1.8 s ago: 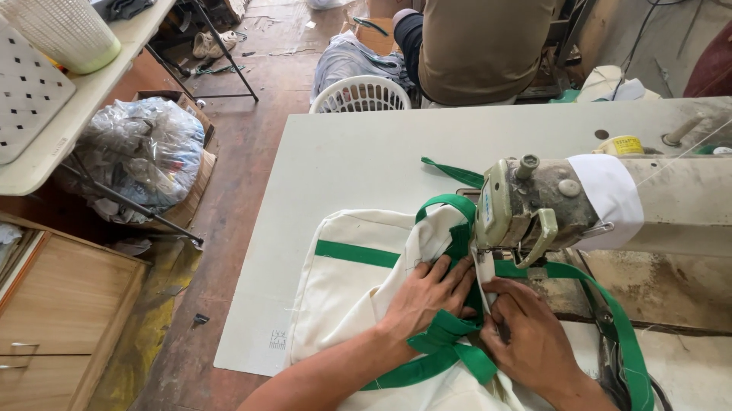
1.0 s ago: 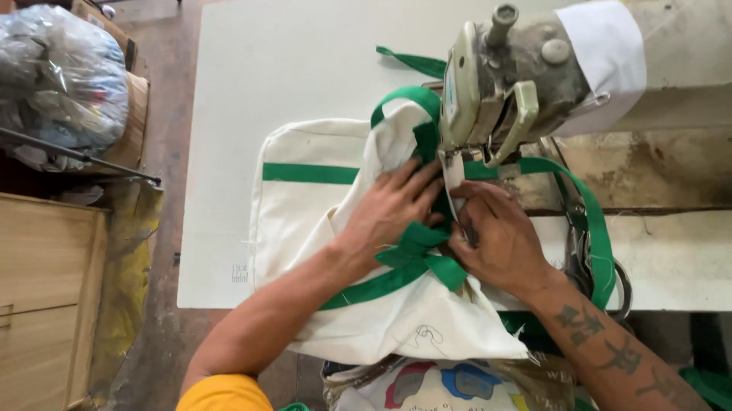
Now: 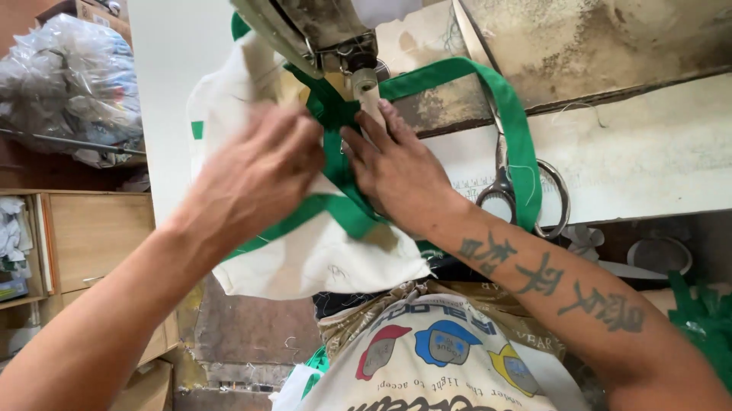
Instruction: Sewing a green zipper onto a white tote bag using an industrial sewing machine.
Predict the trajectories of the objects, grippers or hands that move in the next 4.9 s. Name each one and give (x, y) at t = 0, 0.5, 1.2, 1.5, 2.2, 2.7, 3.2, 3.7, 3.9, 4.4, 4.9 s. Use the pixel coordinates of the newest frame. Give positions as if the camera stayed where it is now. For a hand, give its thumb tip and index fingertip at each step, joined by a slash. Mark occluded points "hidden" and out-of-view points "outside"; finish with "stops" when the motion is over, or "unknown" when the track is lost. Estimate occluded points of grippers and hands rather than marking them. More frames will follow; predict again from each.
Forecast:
white tote bag with green handles: (303, 211) (275, 170) (265, 169) (264, 168) (250, 145) (253, 146) (268, 148) (256, 140) (257, 143) (274, 158) (289, 227)
green zipper panel: (335, 131) (337, 126) (339, 127) (340, 131) (333, 126) (335, 123) (339, 120) (336, 121) (337, 122) (338, 142) (370, 199)
left hand: (262, 143)/(291, 127) (223, 131)/(214, 97) (198, 119)/(187, 95) (196, 137)/(199, 134) (195, 81)/(190, 32) (184, 121)/(185, 51) (273, 76)/(271, 74) (197, 66)/(196, 50) (200, 68)/(202, 63) (270, 219)/(248, 212) (339, 374)/(315, 369)
right hand: (371, 178)/(343, 150) (396, 180)/(346, 144) (376, 177)/(347, 139) (380, 176)/(346, 139) (373, 180)/(343, 144) (373, 180)/(344, 143) (375, 176)/(345, 141) (375, 181)/(346, 145) (375, 181)/(346, 143) (374, 184)/(346, 142) (380, 192)/(385, 165)

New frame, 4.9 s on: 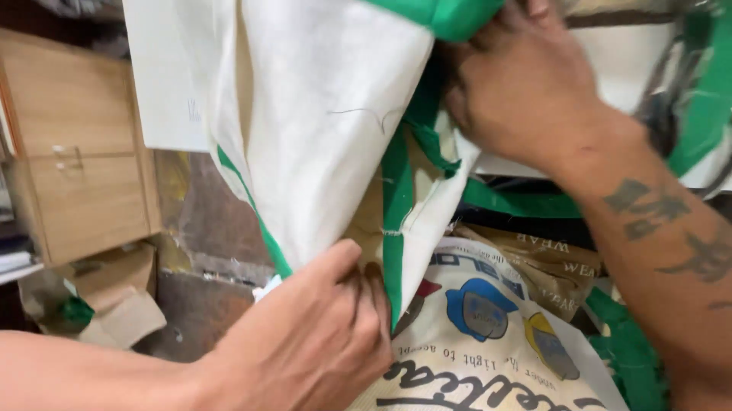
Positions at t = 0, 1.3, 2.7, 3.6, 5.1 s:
white tote bag with green handles: (326, 126) (319, 116) (235, 66) stops
green zipper panel: (426, 108) (410, 80) outside (487, 240) (476, 219)
left hand: (371, 324)/(338, 310) outside outside (188, 320)/(223, 185) (478, 171)/(461, 162)
right hand: (444, 101)/(457, 63) (439, 84)/(405, 16) (446, 80)/outside (579, 254)/(556, 207) (527, 143)/(527, 132)

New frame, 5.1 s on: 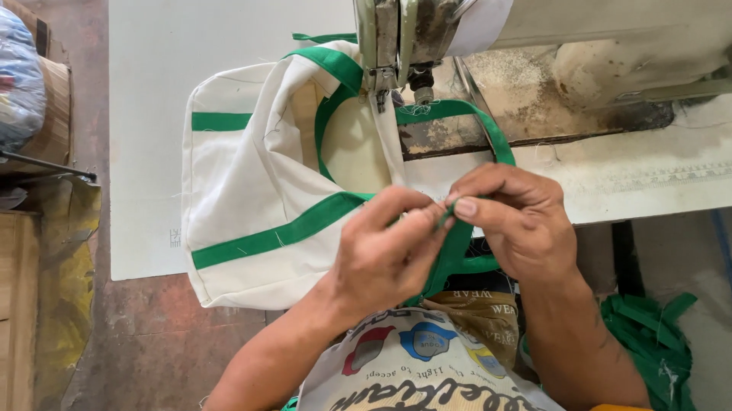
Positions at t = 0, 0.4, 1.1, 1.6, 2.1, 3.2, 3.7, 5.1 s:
white tote bag with green handles: (286, 183) (286, 183) (272, 177) (194, 173) (152, 186) (159, 187) stops
green zipper panel: (448, 245) (446, 240) (423, 214) (311, 234) (254, 263) (390, 191) (357, 130) (360, 121)
left hand: (446, 216)/(437, 215) (460, 226)/(450, 202) (380, 161)/(385, 136) (297, 182)/(294, 138) (255, 214)/(264, 168) (371, 187)/(382, 182) (342, 167)/(356, 154) (364, 179)/(381, 153)
right hand: (457, 207)/(456, 202) (475, 193)/(471, 187) (421, 140)/(407, 109) (382, 162)/(388, 130) (382, 183)/(367, 130) (416, 178)/(418, 166) (387, 177)/(386, 164) (430, 174)/(386, 159)

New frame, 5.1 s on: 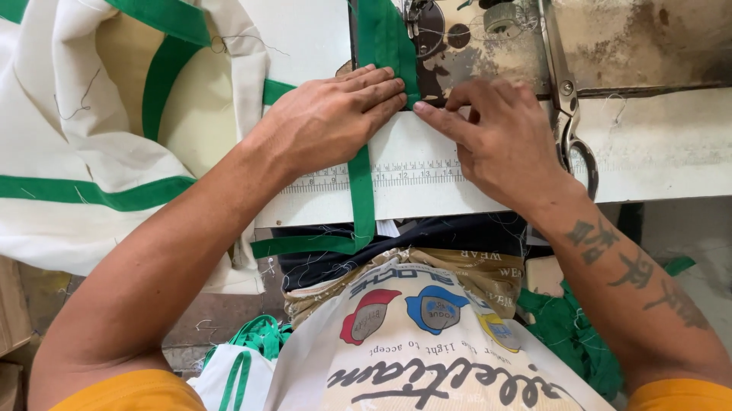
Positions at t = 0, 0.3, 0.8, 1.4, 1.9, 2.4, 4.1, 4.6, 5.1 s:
green zipper panel: (384, 46) (383, 36) outside outside outside outside outside outside outside
left hand: (382, 128)/(407, 94) (394, 123)/(402, 85) (407, 57)/(400, 32) (394, 51)/(397, 24) (395, 51)/(401, 16) (396, 52)/(413, 18) (389, 21)/(412, 14) outside outside
right hand: (467, 128)/(416, 105) (465, 117)/(418, 98) (447, 68)/(416, 32) (525, 22)/(448, 41) outside (714, 61)/outside unknown

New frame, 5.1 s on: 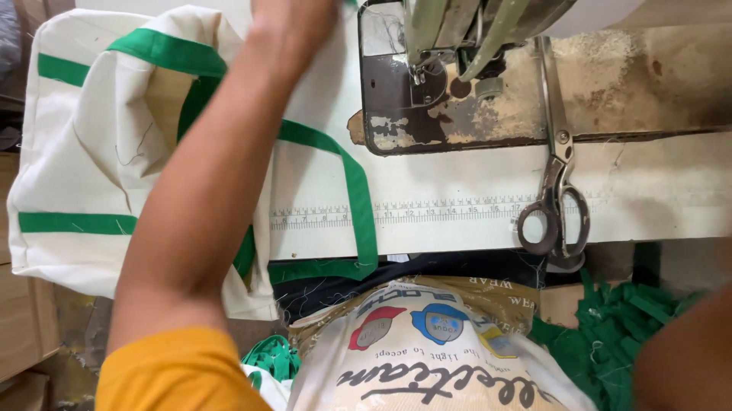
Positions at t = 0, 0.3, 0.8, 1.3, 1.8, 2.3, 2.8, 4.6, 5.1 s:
green zipper panel: (349, 3) (299, 64) (274, 75) (274, 70) (339, 117) (498, 237) (436, 213) (363, 164) (347, 161)
large metal scissors: (560, 144) (567, 156) (444, 257) (410, 208) (625, 137) (606, 171) stops
left hand: (336, 25)/(347, 19) (352, 123)/(331, 110) (298, 130)/(311, 131) (306, 120)/(318, 120) (378, 175)/(426, 152) (482, 244)/(491, 239) (433, 208)/(418, 178) (349, 111)/(341, 60) (359, 79)/(377, 71)
right hand: (607, 189)/(649, 142) (545, 243)/(578, 196) (519, 304)/(484, 256) (443, 289)/(442, 222) (611, 188)/(622, 162) (423, 109)/(407, 90) (535, 66)/(540, 70) (449, 80)/(441, 55) (505, 72)/(506, 46)

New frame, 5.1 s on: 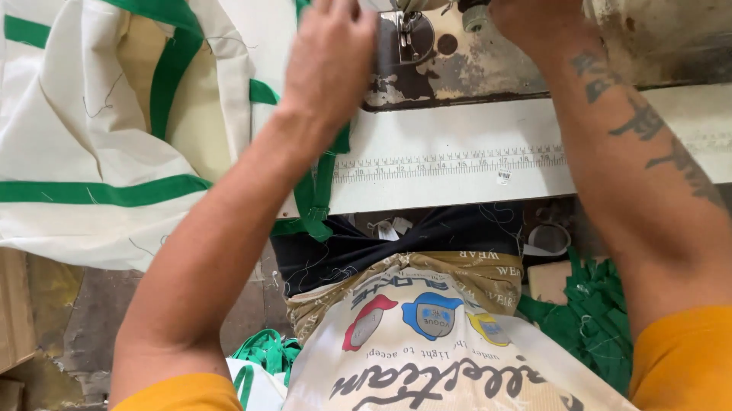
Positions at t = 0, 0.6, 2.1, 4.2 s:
green zipper panel: (337, 126) (396, 158) (399, 160) (397, 140)
left hand: (348, 42)/(364, 35) (411, 154)/(393, 104) (411, 149)/(392, 97) (403, 111)/(400, 52)
right hand: (486, 40)/(486, 14) (520, 53)/(526, 40) (448, 65)/(406, 80) (549, 37)/(561, 26)

